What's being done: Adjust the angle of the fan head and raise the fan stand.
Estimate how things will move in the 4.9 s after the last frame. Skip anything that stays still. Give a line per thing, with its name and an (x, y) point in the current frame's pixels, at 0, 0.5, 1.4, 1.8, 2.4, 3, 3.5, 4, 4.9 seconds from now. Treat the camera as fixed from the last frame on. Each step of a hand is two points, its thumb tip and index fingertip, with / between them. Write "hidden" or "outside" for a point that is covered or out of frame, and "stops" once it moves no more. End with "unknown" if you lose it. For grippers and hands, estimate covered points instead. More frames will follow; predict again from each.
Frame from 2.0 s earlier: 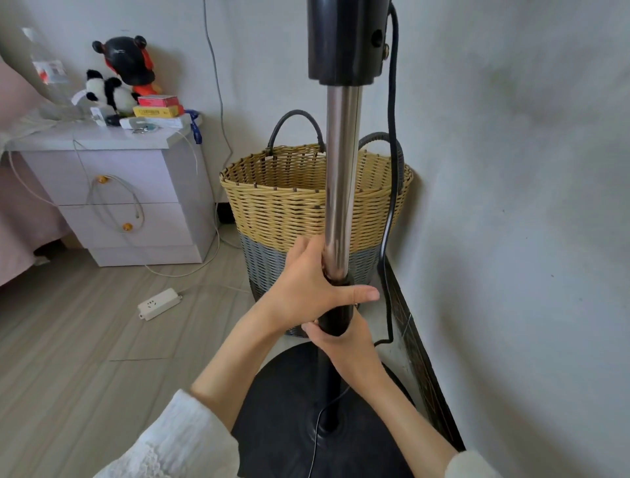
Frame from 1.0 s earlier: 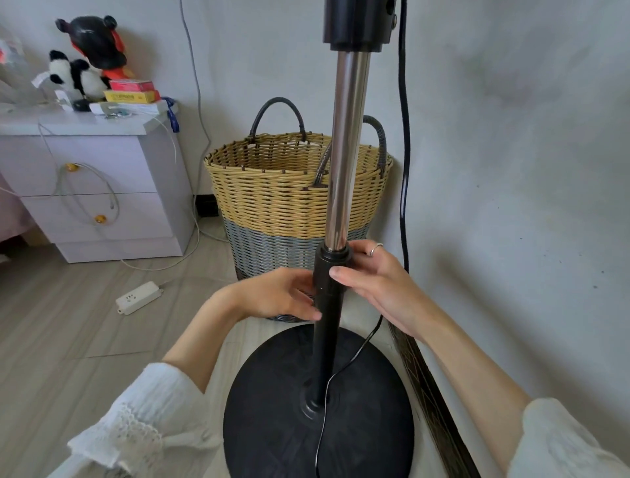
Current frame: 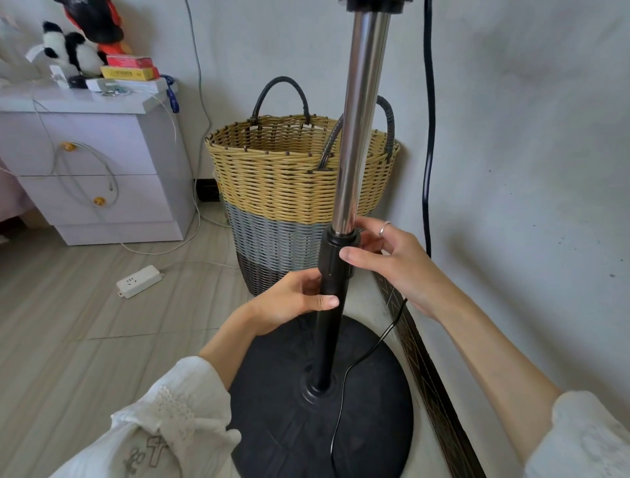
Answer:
left hand: (340, 302)/(348, 285) (338, 301)/(346, 285) (339, 303)/(346, 286) (338, 301)/(347, 282) (341, 301)/(347, 283) (339, 301)/(345, 285) (338, 303)/(344, 285) (341, 300)/(342, 273) (341, 299)/(344, 275)
right hand: (337, 250)/(341, 222) (347, 252)/(347, 233) (331, 252)/(346, 234) (348, 254)/(356, 232) (333, 260)/(329, 228) (325, 265)/(327, 232) (316, 258)/(340, 232) (311, 261)/(343, 235) (319, 257)/(338, 233)

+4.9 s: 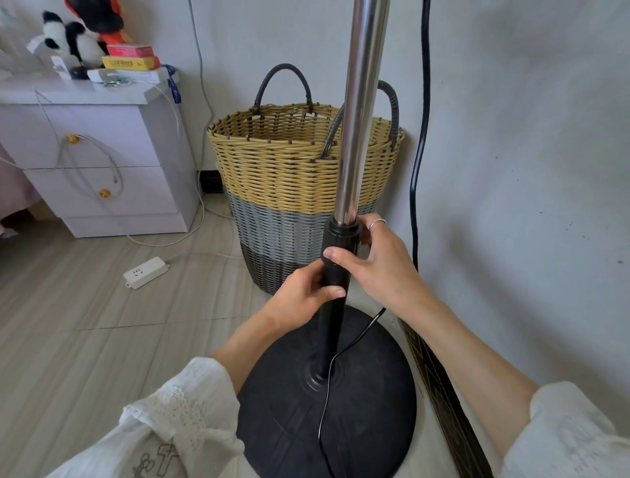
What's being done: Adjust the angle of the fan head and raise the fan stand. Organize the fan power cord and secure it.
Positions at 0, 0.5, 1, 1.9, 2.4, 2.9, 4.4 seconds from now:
black pedestal fan: (348, 195) (347, 191) (351, 136) outside hidden hidden hidden
black power cord with plug: (414, 241) (411, 213) (407, 201) outside hidden hidden hidden
left hand: (344, 288)/(347, 264) (323, 267)/(319, 228) (373, 185)/(365, 190) outside unknown
right hand: (321, 246)/(340, 222) (375, 221)/(405, 258) (391, 154)/(392, 185) outside unknown

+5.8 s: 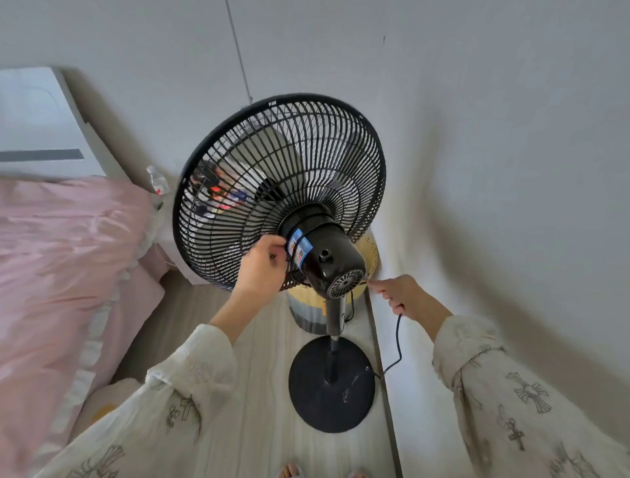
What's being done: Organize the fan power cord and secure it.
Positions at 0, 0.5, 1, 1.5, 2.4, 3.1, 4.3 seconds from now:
black power cord with plug: (317, 229) (394, 237) (352, 220) (324, 229) (311, 240) (317, 232) (327, 227)
left hand: (277, 252)/(284, 241) (306, 238)/(322, 215) (312, 226)/(322, 236) (301, 253)/(301, 273) (290, 281)/(303, 288) (285, 277)/(288, 277) (292, 233)/(306, 232)
right hand: (379, 287)/(372, 289) (375, 202)/(362, 222) (346, 209)/(348, 211) (339, 217)/(340, 226) (314, 322)/(310, 324) (360, 278)/(375, 284) (350, 231)/(332, 224)

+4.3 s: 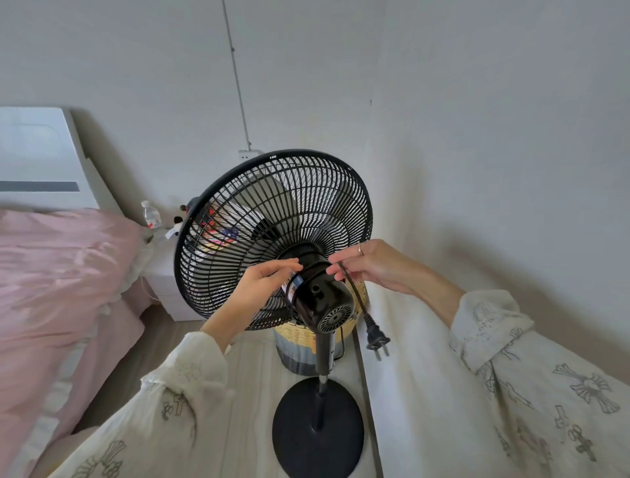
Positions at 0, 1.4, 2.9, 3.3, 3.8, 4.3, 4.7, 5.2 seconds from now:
black power cord with plug: (325, 266) (307, 274) (315, 270) (318, 268) (318, 273) (315, 268) stops
left hand: (292, 271)/(306, 270) (292, 320)/(300, 323) (298, 259)/(289, 246) (311, 261)/(293, 249) (296, 283)/(297, 251) (291, 271)/(293, 246) (294, 273)/(293, 251) (295, 286)/(297, 252)
right hand: (346, 270)/(330, 264) (338, 276)/(335, 276) (336, 279)/(326, 266) (334, 272)/(331, 267) (340, 285)/(336, 282) (341, 280)/(332, 277) (340, 281)/(334, 273) (339, 281)/(337, 284)

